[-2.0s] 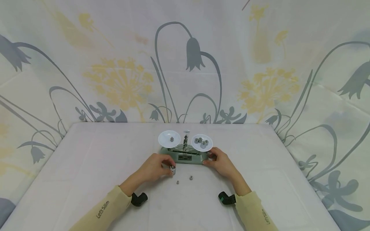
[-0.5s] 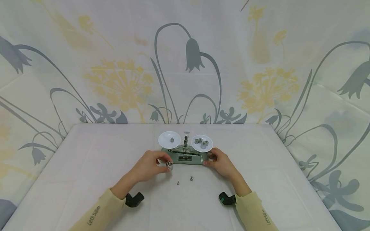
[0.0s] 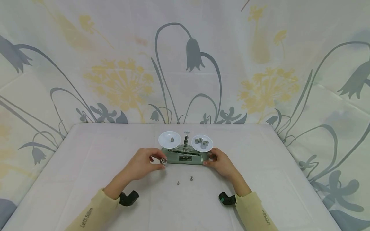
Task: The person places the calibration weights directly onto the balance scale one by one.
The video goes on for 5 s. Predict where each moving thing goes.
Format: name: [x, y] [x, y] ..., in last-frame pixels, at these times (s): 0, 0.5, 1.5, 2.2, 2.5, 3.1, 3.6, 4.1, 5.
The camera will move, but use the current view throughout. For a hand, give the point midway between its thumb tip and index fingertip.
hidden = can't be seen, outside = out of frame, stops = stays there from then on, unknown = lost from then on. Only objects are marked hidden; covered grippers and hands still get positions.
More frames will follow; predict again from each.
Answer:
large silver calibration weight: [164, 162] [154, 157] [149, 144] [161, 139] [165, 140] [168, 139] stops
left hand: [168, 163] [158, 157] [153, 144] [164, 141] [168, 141] [172, 141] [172, 138] [169, 138] [160, 147]

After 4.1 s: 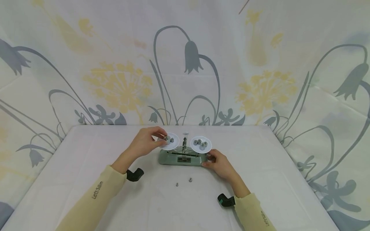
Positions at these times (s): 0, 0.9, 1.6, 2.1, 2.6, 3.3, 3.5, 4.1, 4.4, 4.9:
left hand: [168, 139] [158, 148] [165, 169] [177, 182] [180, 187] [178, 189] [178, 189] [178, 189] [177, 188] [175, 187]

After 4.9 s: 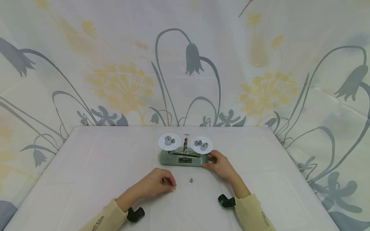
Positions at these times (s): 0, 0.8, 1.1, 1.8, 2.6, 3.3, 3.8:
tiny silver calibration weight: [175, 187] [169, 179] [166, 176] [162, 169] [159, 155] [164, 148] [166, 146]
left hand: [176, 187] [171, 179] [168, 175] [164, 168] [161, 155] [165, 148] [167, 146]

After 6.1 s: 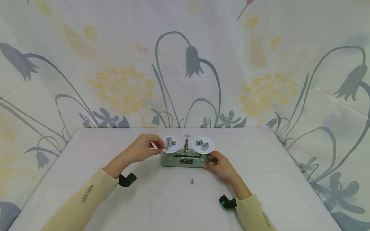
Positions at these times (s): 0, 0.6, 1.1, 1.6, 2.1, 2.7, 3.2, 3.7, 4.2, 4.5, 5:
left hand: [166, 150] [172, 165] [178, 174] [185, 177] [191, 178] [193, 180] [194, 180] stops

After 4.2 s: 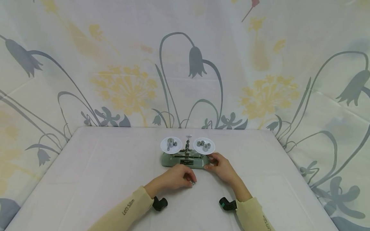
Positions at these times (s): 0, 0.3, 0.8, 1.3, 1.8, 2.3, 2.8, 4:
small silver calibration weight: [193, 183] [193, 183] [193, 183] [193, 181] [189, 176] [182, 171] [175, 162] [165, 146]
left hand: [195, 183] [195, 184] [195, 184] [195, 181] [191, 177] [185, 171] [178, 163] [167, 147]

